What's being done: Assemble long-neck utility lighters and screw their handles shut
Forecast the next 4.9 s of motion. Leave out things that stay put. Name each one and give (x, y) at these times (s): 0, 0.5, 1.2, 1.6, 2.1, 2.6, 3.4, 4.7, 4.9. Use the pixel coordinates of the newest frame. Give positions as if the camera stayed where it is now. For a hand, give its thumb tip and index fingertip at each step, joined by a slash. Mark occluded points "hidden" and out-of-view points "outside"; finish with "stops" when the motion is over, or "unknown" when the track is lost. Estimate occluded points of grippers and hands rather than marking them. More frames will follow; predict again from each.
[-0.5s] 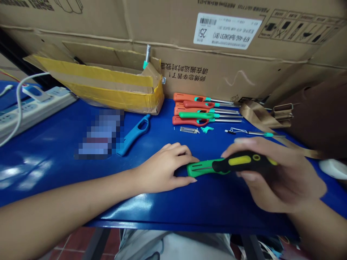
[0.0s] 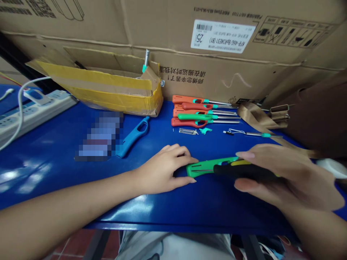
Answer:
black and yellow screwdriver: (236, 170) (232, 163) (228, 154) (228, 153) (228, 152) (228, 157) (226, 155) (225, 161) (229, 165)

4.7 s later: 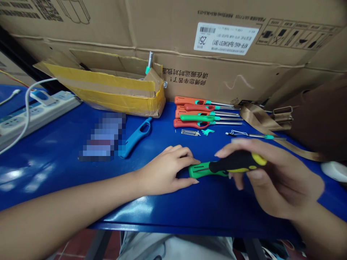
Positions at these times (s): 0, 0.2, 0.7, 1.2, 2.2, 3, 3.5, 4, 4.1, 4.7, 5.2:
right hand: (239, 172)/(241, 139) (234, 172)/(237, 146) (244, 168)/(244, 141) (237, 170)/(240, 136) (242, 173)/(244, 135) (232, 171)/(243, 126) (230, 177)/(228, 156) (227, 174)/(229, 149) (233, 176)/(236, 140) (239, 181)/(235, 145) (234, 174)/(238, 133)

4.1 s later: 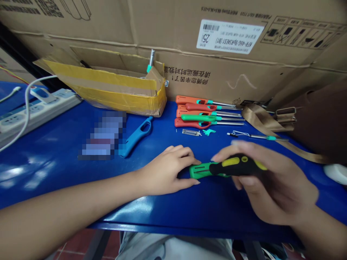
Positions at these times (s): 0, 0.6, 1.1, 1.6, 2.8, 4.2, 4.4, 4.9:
black and yellow screwdriver: (229, 166) (231, 169) (230, 162) (230, 170) (258, 183) (226, 154) (226, 151) (241, 144)
green long-neck lighter: (207, 170) (207, 170) (208, 171) (206, 170) (201, 170) (214, 103) (211, 103) (207, 102)
left hand: (200, 184)/(201, 167) (199, 184)/(201, 167) (200, 185)/(201, 167) (199, 184)/(201, 168) (200, 180)/(201, 172) (196, 102)/(195, 101) (196, 106)/(195, 97) (155, 137)/(157, 127)
right hand: (235, 178)/(241, 142) (241, 183)/(240, 147) (236, 176)/(243, 134) (234, 181)/(225, 156) (219, 183)/(224, 162) (227, 158)/(222, 149) (228, 154)/(225, 152) (245, 146)/(246, 146)

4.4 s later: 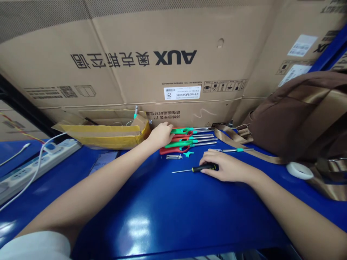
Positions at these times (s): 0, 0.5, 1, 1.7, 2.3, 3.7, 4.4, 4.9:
black and yellow screwdriver: (196, 169) (211, 160) (211, 157) (209, 159) stops
blue handle cover half: hidden hidden (151, 176) (176, 177) (175, 172) (173, 167) stops
blue handle base half: hidden hidden (152, 179) (176, 181) (177, 180) (181, 189) (176, 183) (171, 180)
metal lighter neck with wired igniter: (229, 150) (229, 150) (229, 150) (229, 150) (229, 150) (221, 143) (187, 155) (181, 162)
left hand: (175, 135)/(174, 129) (143, 167)/(144, 158) (136, 187)/(146, 176) (171, 186)/(174, 174) (171, 186)/(175, 172) (170, 192)/(174, 178) (164, 187)/(175, 182) (169, 174)/(169, 174)
right hand: (203, 171)/(201, 170) (217, 161)/(218, 161) (206, 163)/(207, 160) (187, 183)/(188, 176) (188, 182)/(192, 182) (227, 144)/(226, 145) (198, 159)/(194, 158) (196, 166)/(190, 164)

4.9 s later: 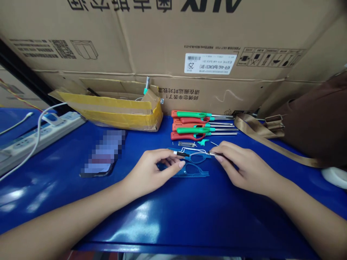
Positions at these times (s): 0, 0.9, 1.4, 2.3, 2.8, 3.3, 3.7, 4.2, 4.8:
metal lighter neck with wired igniter: (213, 154) (210, 169) (209, 174) (205, 173) (209, 173) (203, 173) (198, 175) (201, 174) (208, 173)
left hand: (185, 164)/(184, 163) (186, 174)/(186, 162) (185, 175)/(189, 166) (185, 174)/(190, 165) (183, 175)/(189, 163) (183, 175)/(188, 165) (184, 177)/(188, 169) (183, 177)/(188, 168) (185, 175)/(189, 168)
right hand: (218, 158)/(210, 155) (215, 172)/(215, 173) (213, 179)/(214, 179) (211, 173)/(206, 179) (212, 173)/(213, 179) (204, 175)/(201, 174) (201, 176)/(199, 178) (209, 182)/(201, 183) (206, 171)/(211, 175)

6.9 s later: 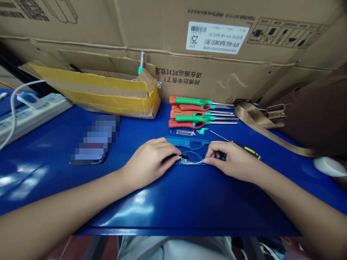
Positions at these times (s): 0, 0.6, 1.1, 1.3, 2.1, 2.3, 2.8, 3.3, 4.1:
blue handle base half: (189, 159) (188, 160) (188, 161) (188, 161) (186, 162) (187, 162) (186, 161) (187, 162) (183, 164)
metal lighter neck with wired igniter: (205, 162) (204, 163) (204, 163) (204, 164) (208, 163) (209, 163) (214, 161) (210, 163) (204, 164)
small teal trigger: (202, 131) (202, 131) (202, 131) (202, 131) (206, 137) (209, 139) (196, 164) (192, 163) (192, 160)
left hand: (180, 158)/(183, 157) (179, 160)/(185, 160) (179, 164)/(183, 161) (180, 164)/(184, 160) (176, 166)/(185, 157) (174, 164)/(185, 157) (190, 170)/(191, 161) (187, 164)/(187, 165) (179, 162)/(181, 165)
right hand: (203, 159)/(208, 164) (203, 160)/(207, 164) (203, 159)/(208, 164) (203, 161)/(209, 165) (215, 137)/(206, 136) (212, 140)/(209, 140) (200, 159)/(195, 164) (198, 170)/(196, 169) (199, 161)/(197, 165)

